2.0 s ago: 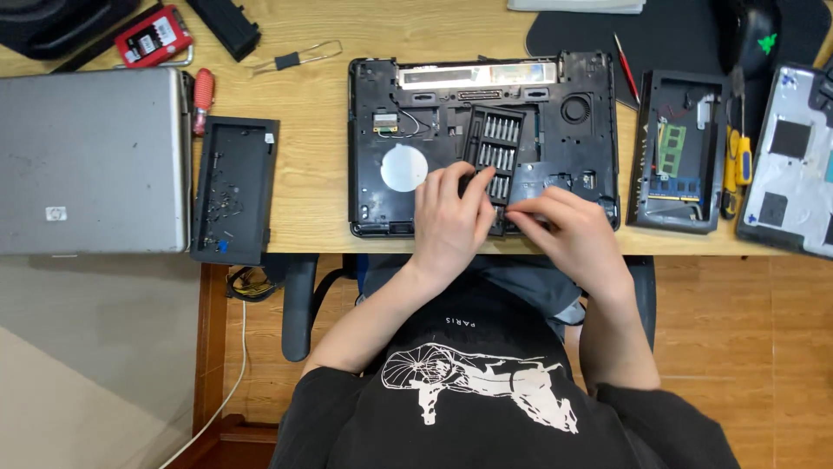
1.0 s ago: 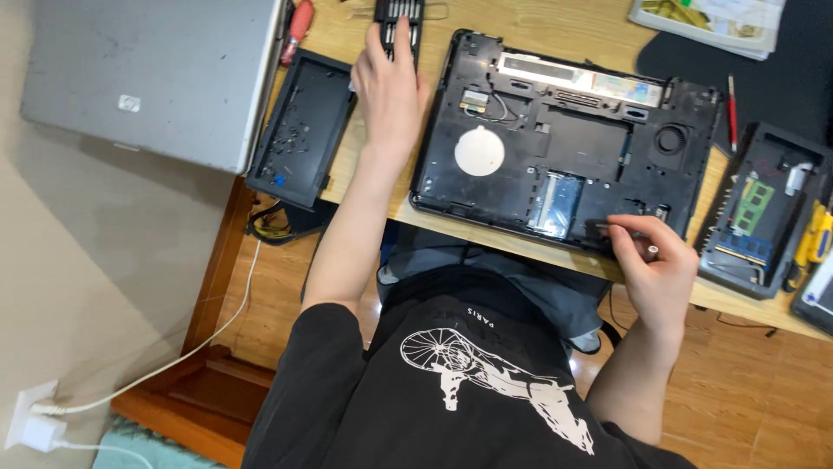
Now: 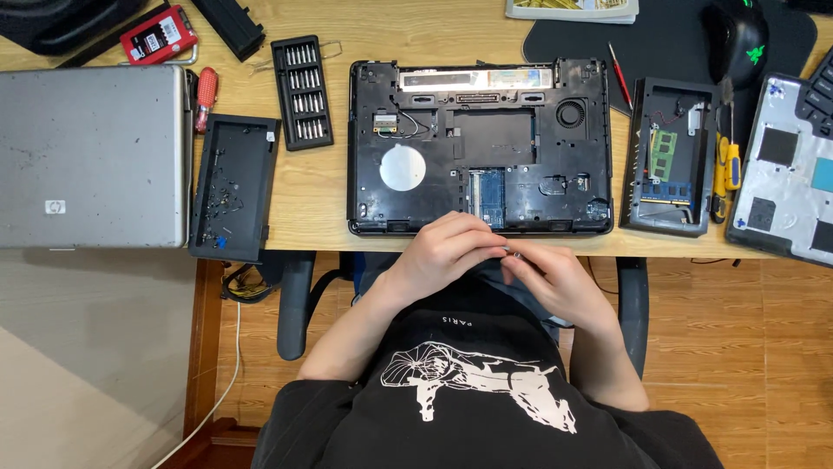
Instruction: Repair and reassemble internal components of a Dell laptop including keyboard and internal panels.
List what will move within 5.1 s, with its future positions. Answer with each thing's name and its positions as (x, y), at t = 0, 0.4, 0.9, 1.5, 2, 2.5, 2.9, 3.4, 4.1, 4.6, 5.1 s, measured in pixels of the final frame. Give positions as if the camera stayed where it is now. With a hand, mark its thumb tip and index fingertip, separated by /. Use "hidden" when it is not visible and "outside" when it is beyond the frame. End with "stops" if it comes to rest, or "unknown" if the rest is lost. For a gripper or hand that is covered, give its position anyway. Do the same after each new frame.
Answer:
silver precision screwdriver: (515, 255) (520, 260) (515, 239) (559, 205) (508, 217) (489, 226) (492, 231) (501, 232) (499, 234) (498, 239) (499, 243)
left hand: (497, 255)/(498, 240) (502, 262)/(503, 249) (473, 248)/(474, 232) (222, 221)/(212, 224) (202, 228)/(192, 226) (198, 211)/(196, 216) (204, 201)/(196, 202) (191, 205)/(185, 207) (203, 196)/(196, 203) (212, 193)/(207, 195) (345, 215)/(349, 201)
right hand: (507, 261)/(496, 247) (504, 266)/(495, 247) (522, 249)/(518, 233) (577, 202)/(565, 208) (516, 219)/(519, 220) (498, 228)/(498, 226) (505, 232)/(505, 231) (509, 234)/(510, 231) (507, 237)/(509, 233) (504, 244)/(503, 235) (509, 246)/(507, 237)

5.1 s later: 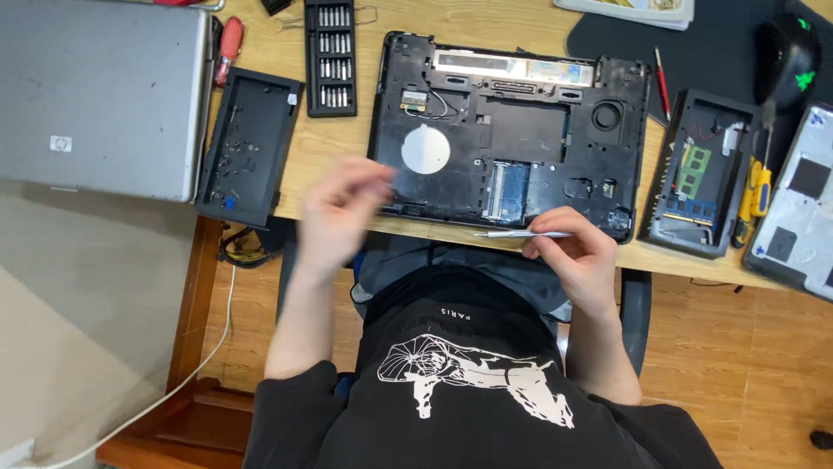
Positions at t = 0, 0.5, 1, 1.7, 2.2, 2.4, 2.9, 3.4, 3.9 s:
silver precision screwdriver: (528, 234) (529, 233) (524, 234) (525, 231) (512, 231) (516, 240) (512, 235) (519, 241) (520, 241)
tiny laptop screw: hidden (477, 229) (471, 229) (481, 216) (473, 213) (475, 221) (472, 211) (480, 223) (484, 231)
left hand: (378, 186)/(385, 171) (469, 227)/(474, 222) (472, 236)/(464, 226) (473, 217)/(477, 213) (462, 211)/(470, 211) (463, 216)/(473, 216) (467, 219)/(476, 212) (474, 224)/(477, 218) (482, 234)/(482, 229)
right hand: (538, 239)/(538, 230) (544, 240)/(545, 231) (539, 240)/(541, 230) (536, 239)/(537, 225) (522, 242)/(527, 233) (518, 245)/(524, 235) (519, 245)/(520, 227) (524, 247)/(524, 231) (529, 246)/(527, 233)

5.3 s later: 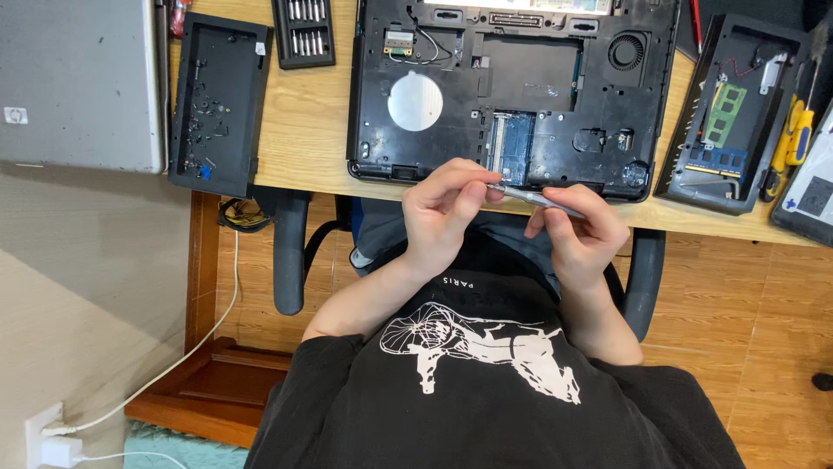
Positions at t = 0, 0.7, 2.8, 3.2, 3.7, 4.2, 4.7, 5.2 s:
silver precision screwdriver: (536, 199) (545, 197) hidden (408, 3) hidden hidden hidden hidden
left hand: (481, 187)/(495, 180) (476, 177)/(497, 163) (402, 86)/(397, 35) (404, 88)/(398, 36) (406, 88)/(398, 36) (402, 87)/(397, 45) (405, 91)/(397, 47) (406, 88)/(390, 43)
right hand: (550, 206)/(549, 192) (558, 203)/(558, 188) (395, 4)/outside (403, 12)/outside (401, 11)/outside stops

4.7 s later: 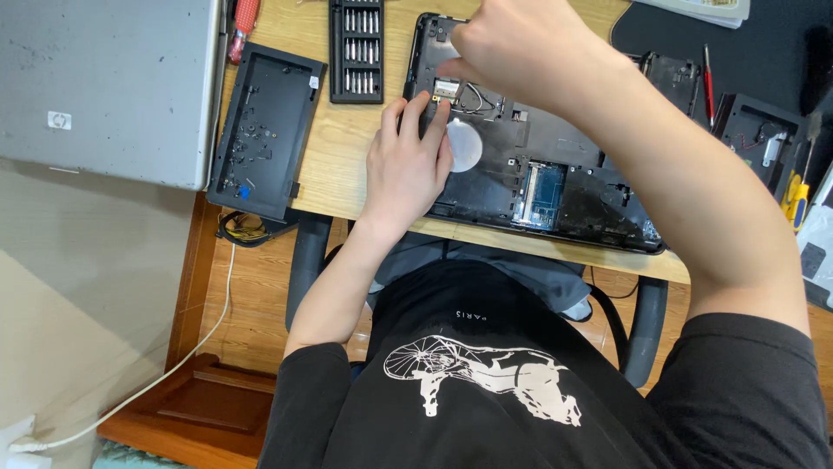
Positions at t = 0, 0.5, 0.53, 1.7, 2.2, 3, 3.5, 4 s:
silver precision screwdriver: hidden hidden hidden hidden (476, 71) (504, 88) (492, 130) (542, 198)
left hand: (445, 143)/(444, 105) (447, 141)/(437, 101) (447, 140)/(437, 101) (446, 146)/(444, 95) (447, 141)/(446, 98) (352, 129)/(340, 131) (436, 173)/(429, 150) (437, 120)/(420, 84)
right hand: (452, 80)/(477, 52) (456, 77)/(479, 54) (456, 77)/(478, 52) (461, 78)/(481, 57) (469, 65)/(500, 45) (507, 78)/(515, 72) (517, 121)/(505, 115) (531, 213)/(519, 173)

